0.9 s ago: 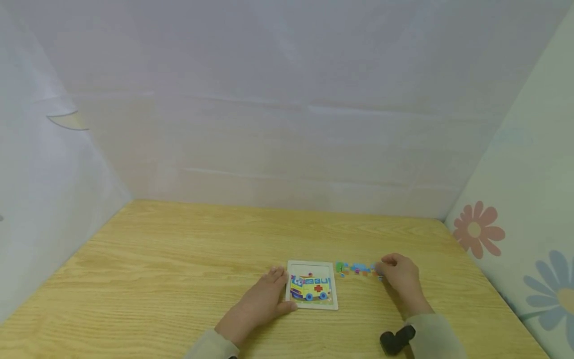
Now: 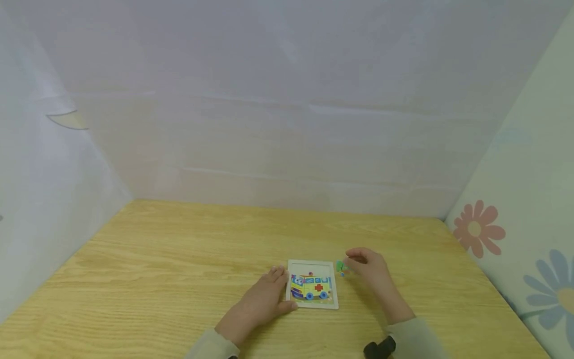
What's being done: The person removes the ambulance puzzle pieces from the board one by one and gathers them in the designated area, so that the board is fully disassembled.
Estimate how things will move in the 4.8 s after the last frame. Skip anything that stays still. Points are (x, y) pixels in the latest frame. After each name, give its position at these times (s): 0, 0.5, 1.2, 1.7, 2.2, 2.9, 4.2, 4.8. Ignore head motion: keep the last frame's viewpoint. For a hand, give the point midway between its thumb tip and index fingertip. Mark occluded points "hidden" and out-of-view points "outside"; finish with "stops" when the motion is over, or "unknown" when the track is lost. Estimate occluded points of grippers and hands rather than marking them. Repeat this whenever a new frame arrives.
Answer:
ambulance windshield puzzle piece: (297, 281) (297, 281) (297, 281) (297, 281) (296, 281) (297, 281) (295, 280) (307, 275)
right hand: (339, 257) (315, 263) (292, 275) (287, 280) (284, 282) (285, 284) (285, 275) (297, 267)

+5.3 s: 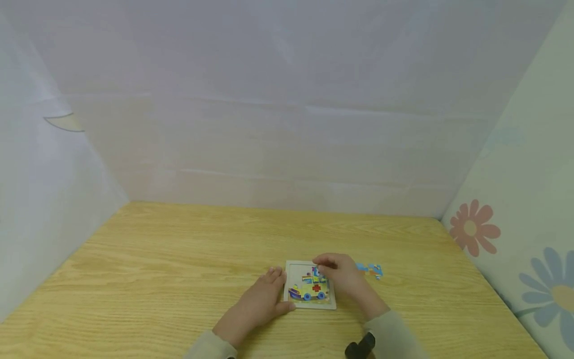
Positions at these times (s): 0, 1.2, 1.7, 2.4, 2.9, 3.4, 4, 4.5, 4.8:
ambulance windshield puzzle piece: (317, 273) (341, 282) (341, 282) (341, 281) (341, 283) (341, 283) hidden hidden hidden
right hand: (308, 265) (336, 276) (336, 278) (335, 279) (336, 276) (326, 268) (309, 272) (302, 277) (300, 278)

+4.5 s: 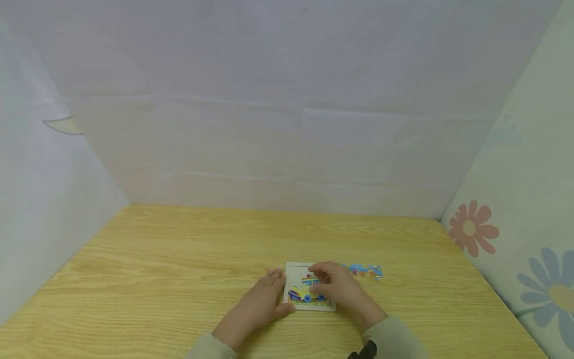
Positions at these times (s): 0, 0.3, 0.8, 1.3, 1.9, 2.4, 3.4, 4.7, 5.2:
right hand: (301, 278) (299, 280) (298, 283) (299, 286) (299, 287) (299, 287) (299, 284) (305, 272) (309, 268)

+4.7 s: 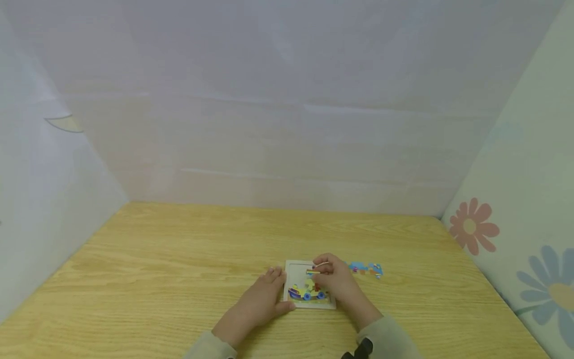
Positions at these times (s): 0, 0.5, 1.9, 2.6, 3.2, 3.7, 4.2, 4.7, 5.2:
ambulance puzzle piece with red siren: (313, 277) (317, 275) (346, 276) (359, 284) (360, 284) (360, 283) (359, 283) hidden hidden
right hand: (305, 270) (310, 266) (341, 265) (353, 275) (354, 279) (354, 278) (354, 270) (334, 266) (317, 275)

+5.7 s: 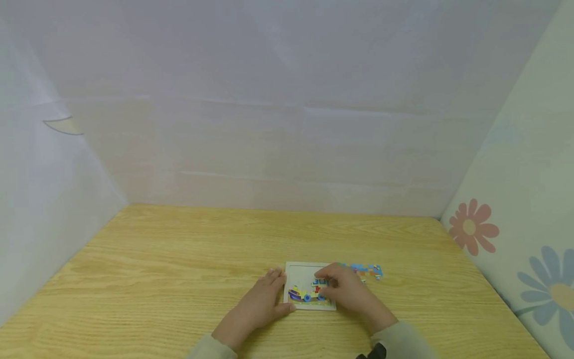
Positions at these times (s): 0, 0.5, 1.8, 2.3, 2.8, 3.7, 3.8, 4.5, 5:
ambulance puzzle piece with red cross: (321, 284) (320, 284) (320, 284) (319, 284) (322, 283) (352, 277) (355, 277) (379, 282) (380, 285)
right hand: (310, 284) (308, 288) (310, 286) (308, 286) (309, 281) (341, 274) (345, 275) (369, 278) (372, 282)

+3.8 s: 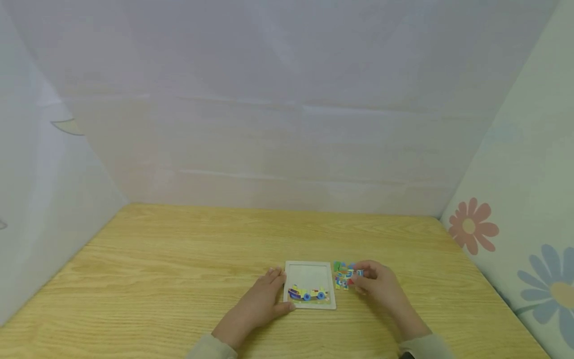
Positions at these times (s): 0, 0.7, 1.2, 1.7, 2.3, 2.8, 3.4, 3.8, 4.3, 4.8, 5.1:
ambulance puzzle piece with red cross: (354, 276) (378, 281) stops
right hand: (344, 274) (368, 277) (371, 281) (372, 282) (373, 277) (345, 271) (303, 281) (290, 287) (287, 294) stops

